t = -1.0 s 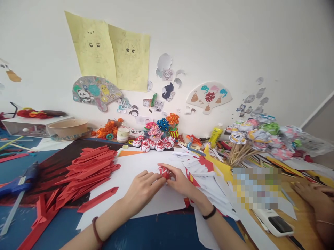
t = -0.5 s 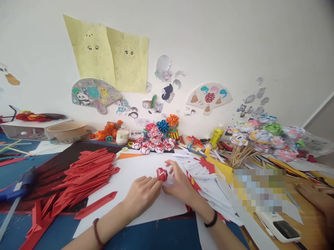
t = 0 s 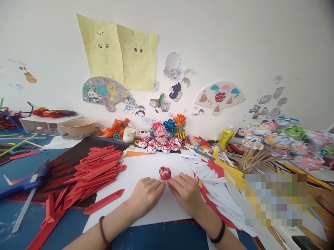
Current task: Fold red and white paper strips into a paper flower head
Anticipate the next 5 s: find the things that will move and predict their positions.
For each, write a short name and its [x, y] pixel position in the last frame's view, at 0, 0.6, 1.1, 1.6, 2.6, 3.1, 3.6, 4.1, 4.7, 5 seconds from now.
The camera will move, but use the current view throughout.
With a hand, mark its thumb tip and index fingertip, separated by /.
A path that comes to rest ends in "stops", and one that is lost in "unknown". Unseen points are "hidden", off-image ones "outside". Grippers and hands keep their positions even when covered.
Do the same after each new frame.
red and white paper flower head: [165, 174] [165, 178] [165, 179] [167, 177] [168, 183] [171, 183] [171, 183] [171, 188] [169, 194] [170, 194]
left hand: [163, 186]/[163, 189] [167, 193]/[164, 194] [167, 189]/[166, 194] [167, 184]/[167, 185] [167, 180]/[166, 182] [165, 181]/[168, 184] [168, 180]/[167, 184] [169, 181]/[166, 188] [171, 184]/[167, 188] [171, 184]/[170, 186]
right hand: [171, 181]/[170, 187] [172, 186]/[173, 196] [172, 185]/[172, 194] [172, 182]/[171, 187] [171, 179]/[172, 182] [172, 179]/[175, 183] [182, 166]/[169, 170] [172, 182]/[166, 188] [172, 191]/[168, 198] [173, 192]/[163, 193]

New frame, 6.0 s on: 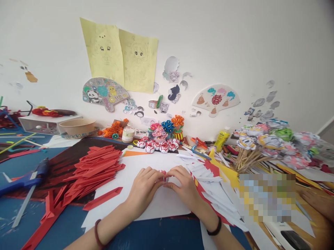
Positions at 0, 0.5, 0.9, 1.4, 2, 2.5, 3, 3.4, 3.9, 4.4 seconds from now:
left hand: [163, 180]/[165, 180] [162, 180]/[167, 179] [162, 184]/[164, 185] [165, 194]/[161, 198] [162, 182]/[163, 184] [164, 182]/[166, 186] [163, 176]/[163, 178] [163, 176]/[161, 180] stops
right hand: [165, 181]/[165, 179] [168, 179]/[163, 180] [166, 180]/[164, 183] [171, 189]/[170, 196] [169, 182]/[168, 183] [173, 182]/[170, 186] [166, 178]/[170, 181] [166, 179]/[169, 183] [172, 176]/[170, 182] [168, 177]/[169, 183]

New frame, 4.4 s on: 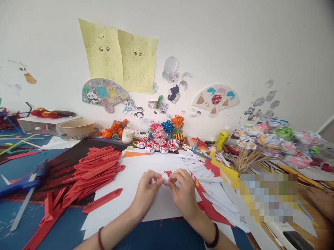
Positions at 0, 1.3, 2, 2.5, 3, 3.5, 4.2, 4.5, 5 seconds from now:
red and white paper flower head: [167, 177] [163, 188] [165, 185] [165, 188] [165, 179] [162, 182] [160, 176] stops
left hand: [164, 177]/[162, 182] [165, 180]/[161, 184] [166, 183]/[161, 186] [164, 181]/[162, 184] [159, 171]/[160, 171] [163, 187]/[164, 172] [156, 179]/[161, 165] [158, 182]/[161, 165] [163, 182]/[165, 178]
right hand: [169, 178]/[169, 184] [165, 181]/[157, 171] [166, 184]/[163, 188] [167, 188]/[162, 191] [165, 186]/[163, 166] [161, 194]/[162, 166] [163, 193]/[165, 188] [163, 192]/[165, 188] [165, 182]/[166, 183]

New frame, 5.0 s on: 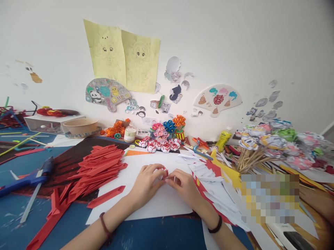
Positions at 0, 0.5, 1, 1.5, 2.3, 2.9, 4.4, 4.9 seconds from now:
left hand: [165, 180]/[167, 176] [165, 178]/[168, 178] [163, 176]/[167, 174] [162, 172]/[164, 169] [164, 172]/[166, 170] [164, 174]/[168, 171] [167, 192]/[163, 195] [166, 187]/[165, 189]
right hand: [167, 180]/[168, 182] [168, 180]/[166, 177] [163, 187]/[164, 171] [164, 184]/[164, 173] [168, 183]/[165, 182] [172, 186]/[166, 188] [172, 188]/[172, 195] [173, 182]/[173, 191]

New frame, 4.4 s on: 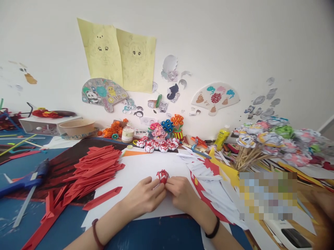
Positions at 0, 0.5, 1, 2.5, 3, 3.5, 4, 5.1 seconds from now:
red and white paper flower head: [163, 176] [159, 176] [162, 176] [165, 177] [169, 187] [162, 186] [162, 180] [164, 182]
left hand: [164, 192]/[160, 195] [163, 187]/[162, 189] [164, 187]/[160, 193] [162, 175]/[165, 179] [167, 178]/[166, 184] [160, 169]/[163, 183] [167, 184]/[162, 187] [164, 176]/[159, 184]
right hand: [169, 187]/[169, 195] [170, 182]/[170, 191] [169, 187]/[170, 194] [167, 178]/[167, 181] [168, 179]/[172, 186] [167, 177]/[170, 184] [170, 169]/[165, 170] [166, 180]/[160, 185]

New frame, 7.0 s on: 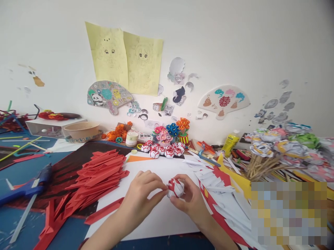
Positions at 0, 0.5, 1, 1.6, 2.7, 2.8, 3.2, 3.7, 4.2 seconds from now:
red and white paper flower head: [176, 188] [175, 191] [176, 190] [175, 187] [172, 194] stops
left hand: [167, 192]/[168, 192] [164, 194]/[167, 201] [172, 190]/[170, 197] [169, 190]/[171, 194] [164, 191]/[168, 194] [162, 191]/[168, 194] [170, 190]/[170, 195] [170, 193]/[170, 196] [173, 194]/[172, 198]
right hand: [170, 197]/[174, 181] [168, 201]/[172, 185] [173, 202]/[175, 182] [173, 197]/[173, 178] [174, 197]/[165, 185] [174, 197]/[164, 187] [178, 197]/[167, 180] [180, 198]/[166, 186] [179, 197]/[165, 187]

